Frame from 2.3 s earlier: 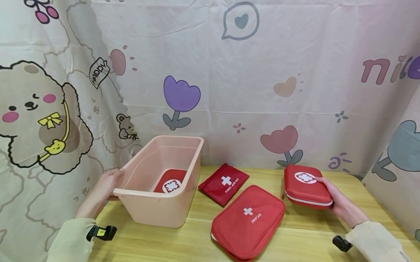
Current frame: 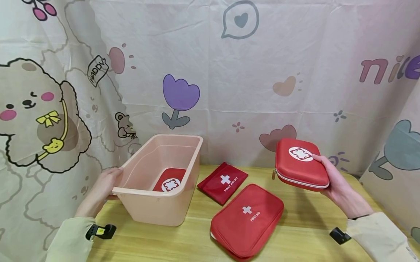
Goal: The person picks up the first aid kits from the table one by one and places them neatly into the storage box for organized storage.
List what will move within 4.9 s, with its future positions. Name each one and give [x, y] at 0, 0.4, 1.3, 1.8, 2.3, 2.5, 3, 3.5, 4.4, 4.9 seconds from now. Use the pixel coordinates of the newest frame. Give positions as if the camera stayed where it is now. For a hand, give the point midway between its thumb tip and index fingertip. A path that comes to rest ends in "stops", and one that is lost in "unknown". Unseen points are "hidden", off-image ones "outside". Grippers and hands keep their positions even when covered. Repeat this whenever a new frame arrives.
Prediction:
red hard-shell first aid case with white zipper: [302, 164] [300, 161] [292, 156] [283, 155] [274, 155] [270, 155] [263, 154] [255, 152] [243, 151] [234, 151]
right hand: [312, 157] [313, 154] [305, 151] [293, 150] [284, 149] [280, 148] [271, 147] [263, 145] [252, 145] [243, 146]

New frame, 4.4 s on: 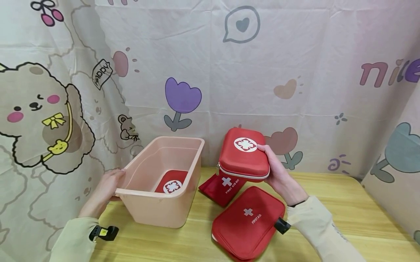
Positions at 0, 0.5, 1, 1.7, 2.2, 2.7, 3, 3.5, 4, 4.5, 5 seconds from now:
red hard-shell first aid case with white zipper: [244, 153] [235, 153] [226, 152] [216, 151] [206, 151] [196, 151] [193, 153] [184, 152] [177, 151] [172, 152] [164, 153]
right hand: [253, 147] [244, 147] [235, 147] [224, 146] [214, 145] [203, 147] [200, 147] [191, 146] [184, 145] [180, 145] [171, 144]

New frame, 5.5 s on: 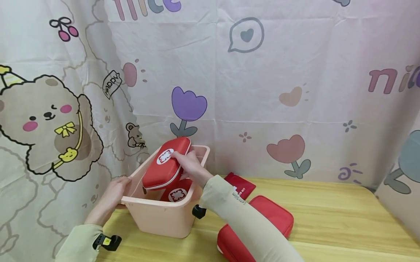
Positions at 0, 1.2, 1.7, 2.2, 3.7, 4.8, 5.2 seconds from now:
red hard-shell first aid case with white zipper: [167, 163] [167, 186] stops
right hand: [171, 155] [161, 171] [175, 165] [184, 167] unknown

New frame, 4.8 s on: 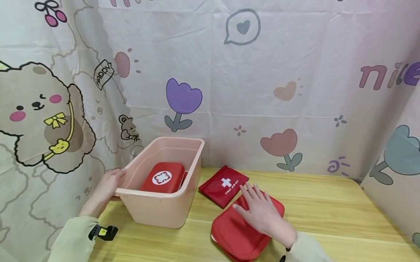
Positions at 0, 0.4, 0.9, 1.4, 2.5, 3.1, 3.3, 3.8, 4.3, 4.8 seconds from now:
large red soft first aid bag: [245, 225] [245, 225] [248, 223] [249, 224] [259, 223] [260, 222] [259, 221] stops
right hand: [234, 198] [235, 207] [236, 214] [237, 216] [244, 220] [250, 210] [263, 206] [262, 211] stops

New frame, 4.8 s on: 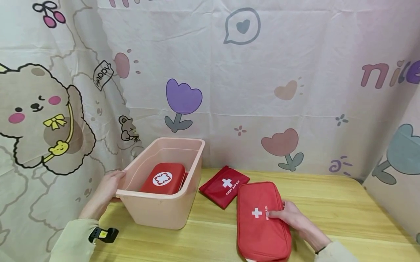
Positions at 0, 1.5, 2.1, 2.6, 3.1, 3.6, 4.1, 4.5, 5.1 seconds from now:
large red soft first aid bag: [262, 221] [262, 216] [257, 205] [253, 197] [248, 189] [244, 181] [238, 176] [235, 172] [222, 166]
right hand: [266, 213] [264, 205] [261, 194] [259, 185] [255, 178] [251, 171] [246, 164] [243, 161] [233, 154]

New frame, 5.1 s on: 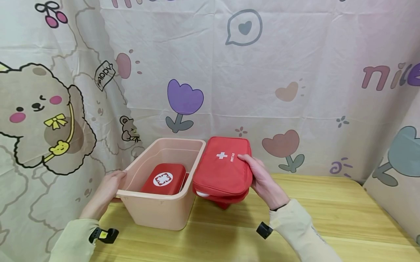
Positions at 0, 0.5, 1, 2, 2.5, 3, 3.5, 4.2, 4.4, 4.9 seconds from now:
large red soft first aid bag: [223, 167] [213, 163] [198, 159] [169, 157] [159, 163] [157, 169] [160, 174] stops
right hand: [234, 155] [224, 151] [211, 147] [183, 143] [168, 148] [162, 156] [162, 155] [162, 166] [166, 167] [182, 167]

